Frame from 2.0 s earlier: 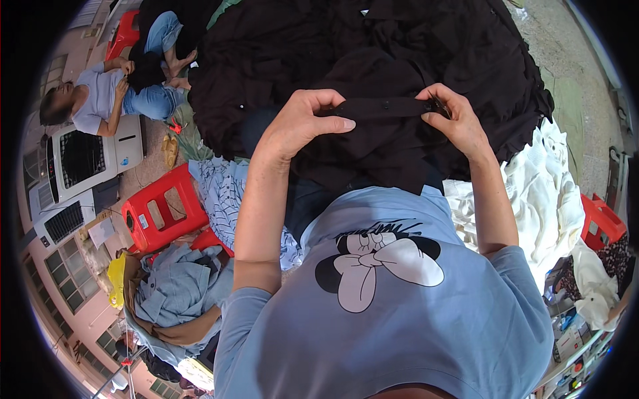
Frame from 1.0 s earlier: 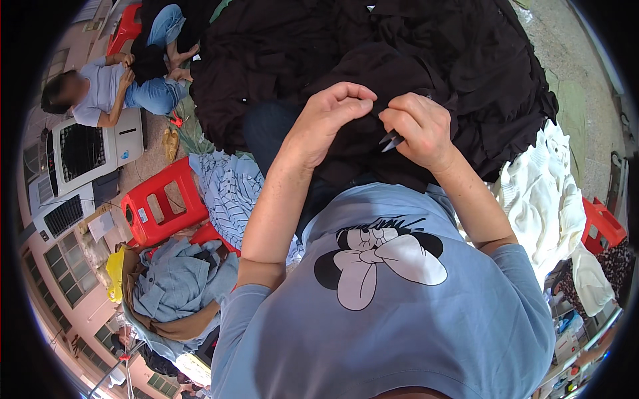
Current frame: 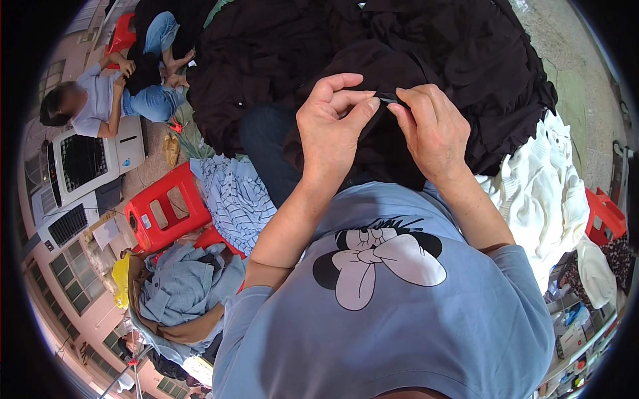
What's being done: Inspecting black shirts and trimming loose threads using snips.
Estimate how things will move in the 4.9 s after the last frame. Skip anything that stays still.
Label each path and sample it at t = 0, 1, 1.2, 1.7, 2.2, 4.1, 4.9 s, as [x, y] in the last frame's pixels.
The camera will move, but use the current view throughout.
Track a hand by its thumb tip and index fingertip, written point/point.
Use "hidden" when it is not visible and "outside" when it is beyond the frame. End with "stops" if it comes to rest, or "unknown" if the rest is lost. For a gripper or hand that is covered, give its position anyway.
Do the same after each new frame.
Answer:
black thread snips: [392, 100] [417, 107] [405, 139] [415, 156] [414, 114] stops
black button shirt: [379, 120] [381, 122] [376, 123] [380, 122] [384, 124] [383, 121] [366, 112]
left hand: [375, 99]/[361, 81] [355, 104]/[359, 89] [381, 96]/[392, 113] [395, 131]/[395, 126] [387, 116]/[386, 107] [389, 114]/[392, 105] [395, 121]/[398, 114]
right hand: [392, 107]/[404, 96] [414, 102]/[412, 93] [405, 117]/[402, 110] [410, 134]/[410, 128] [410, 120]/[419, 104] [408, 113]/[418, 103] [415, 110]/[416, 105]

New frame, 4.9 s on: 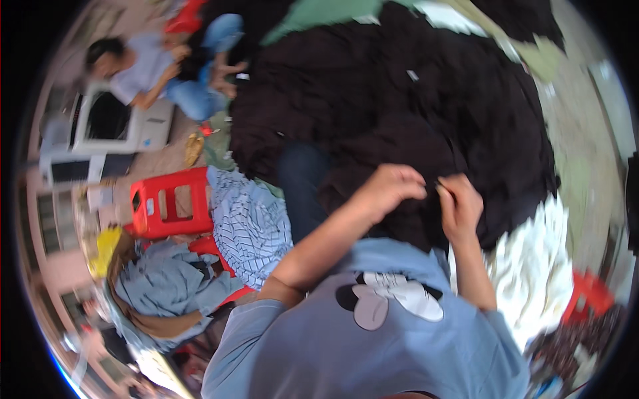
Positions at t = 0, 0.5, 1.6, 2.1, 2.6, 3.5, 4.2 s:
black thread snips: [439, 188] [448, 175] [420, 172] [419, 175] [418, 178] [437, 182] [437, 193]
black button shirt: [399, 180] [408, 175] [404, 186] [404, 187] [406, 187] [410, 192] [410, 190]
left hand: [422, 193]/[425, 187] [436, 198]/[436, 195] [398, 175]/[408, 172] [401, 176]/[409, 174] [405, 178]/[411, 178] [399, 188]/[409, 185] [415, 191]/[418, 186]
right hand: [441, 188]/[443, 183] [444, 169]/[444, 164] [419, 178]/[424, 166] [418, 181]/[422, 170] [419, 183]/[423, 172] [420, 192]/[421, 173] [439, 188]/[435, 181]

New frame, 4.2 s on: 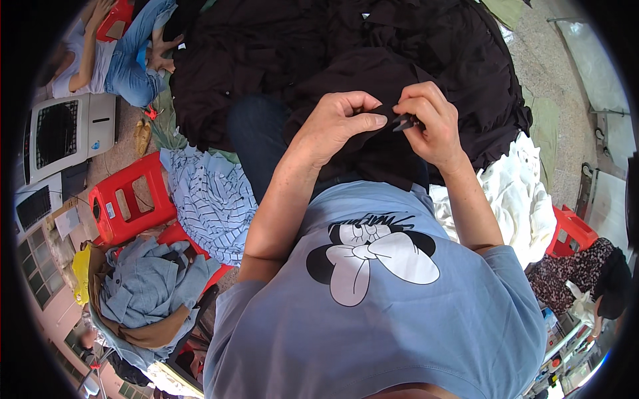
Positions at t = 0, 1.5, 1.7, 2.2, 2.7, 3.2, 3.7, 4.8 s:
black thread snips: [407, 123] [440, 97] [436, 96] [433, 70] [430, 66] [462, 102] [449, 102] [473, 107]
black button shirt: [375, 125] [378, 117] [372, 116] [384, 114] [371, 105] [254, 63] [105, 66] hidden
left hand: [383, 122]/[385, 116] [359, 135]/[340, 81] [323, 133]/[317, 103] [338, 142]/[362, 127] [383, 113]/[417, 64] [103, 52]/[97, 33] unknown
right hand: [408, 117]/[405, 109] [421, 88]/[430, 81] [422, 91]/[424, 89] [419, 69]/[419, 69] [413, 67]/[406, 67] [457, 94]/[447, 90] [437, 98]/[428, 95] [462, 97]/[470, 100]

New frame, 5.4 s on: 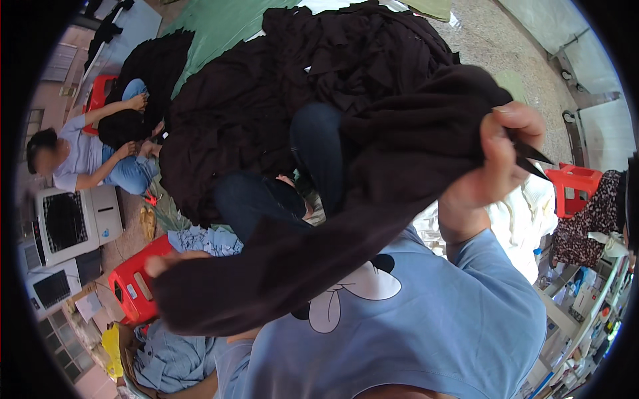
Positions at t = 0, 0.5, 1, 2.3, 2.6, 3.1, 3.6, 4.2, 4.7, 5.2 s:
black thread snips: [527, 157] [344, 93] [387, 156] [394, 181] [391, 183] [391, 184] [403, 156] [366, 160] [365, 160] [376, 156]
black button shirt: [409, 150] [326, 148] [348, 145] [345, 159] [350, 153] [353, 155] [358, 156] [349, 156] stops
left hand: [216, 283]/[225, 271] [260, 166]/[242, 143] [317, 145]/[307, 117] [296, 128]/[291, 125] [349, 180]/[345, 173] [338, 163]/[348, 150] [354, 170]/[356, 171] [342, 157]/[343, 160] stops
right hand: [486, 121]/[499, 110] [333, 103]/[330, 100] [370, 161]/[374, 150] [379, 187]/[387, 184] [379, 189]/[387, 186] [382, 189]/[387, 185] [394, 156]/[396, 149] [368, 165]/[369, 154] [368, 165]/[369, 154] [372, 161]/[372, 154]

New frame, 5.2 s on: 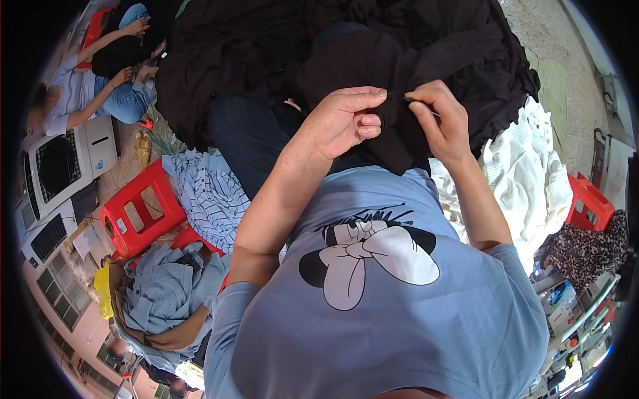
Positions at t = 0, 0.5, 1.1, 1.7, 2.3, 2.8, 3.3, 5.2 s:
black thread snips: [416, 102] [449, 122] [443, 134] [441, 94] [425, 81] [342, 160] [330, 156] [385, 118]
black button shirt: [387, 92] [396, 100] [393, 104] [395, 89] [376, 83] [377, 103] [322, 124] [346, 140]
left hand: [382, 93]/[382, 96] [371, 103]/[371, 92] [356, 98]/[358, 66] [389, 137]/[392, 130] [332, 77]/[336, 60] [334, 192]/[328, 117] [328, 178]/[316, 130] [332, 179]/[335, 139]
right hand: [411, 105]/[413, 97] [425, 128]/[430, 128] [428, 139]/[431, 142] [429, 94]/[423, 92] [400, 85]/[412, 61] [326, 182]/[322, 180] [317, 164]/[304, 160] [358, 119]/[353, 109]

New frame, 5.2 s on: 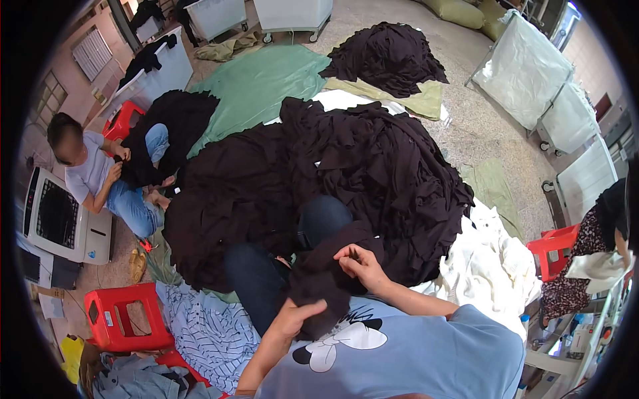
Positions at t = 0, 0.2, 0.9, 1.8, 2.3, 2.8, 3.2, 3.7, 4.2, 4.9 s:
black thread snips: [354, 258] [318, 277] hidden hidden hidden [406, 198] hidden hidden hidden [436, 146]
black button shirt: [329, 274] [310, 262] [341, 128] [373, 166] [350, 159] [364, 163] hidden hidden hidden hidden
black button shirt: hidden hidden hidden hidden hidden hidden [434, 163] [424, 166] [400, 172] [376, 211]
left hand: [322, 299]/[321, 275] [275, 259]/[265, 238] [234, 282]/[234, 280] [233, 284]/[233, 281] [240, 281]/[241, 280] [310, 221]/[307, 213] [350, 238]/[355, 234] [291, 275]/[295, 272] [293, 267]/[297, 263] [371, 262]/[376, 246]
right hand: [336, 262]/[332, 255] [308, 290]/[299, 246] [373, 14]/[374, 11] [398, 153]/[405, 144] [354, 143]/[357, 143] [398, 199]/[394, 197] [449, 190]/[457, 187] [442, 192]/[451, 188] [397, 227]/[399, 226] [390, 147]/[395, 144]

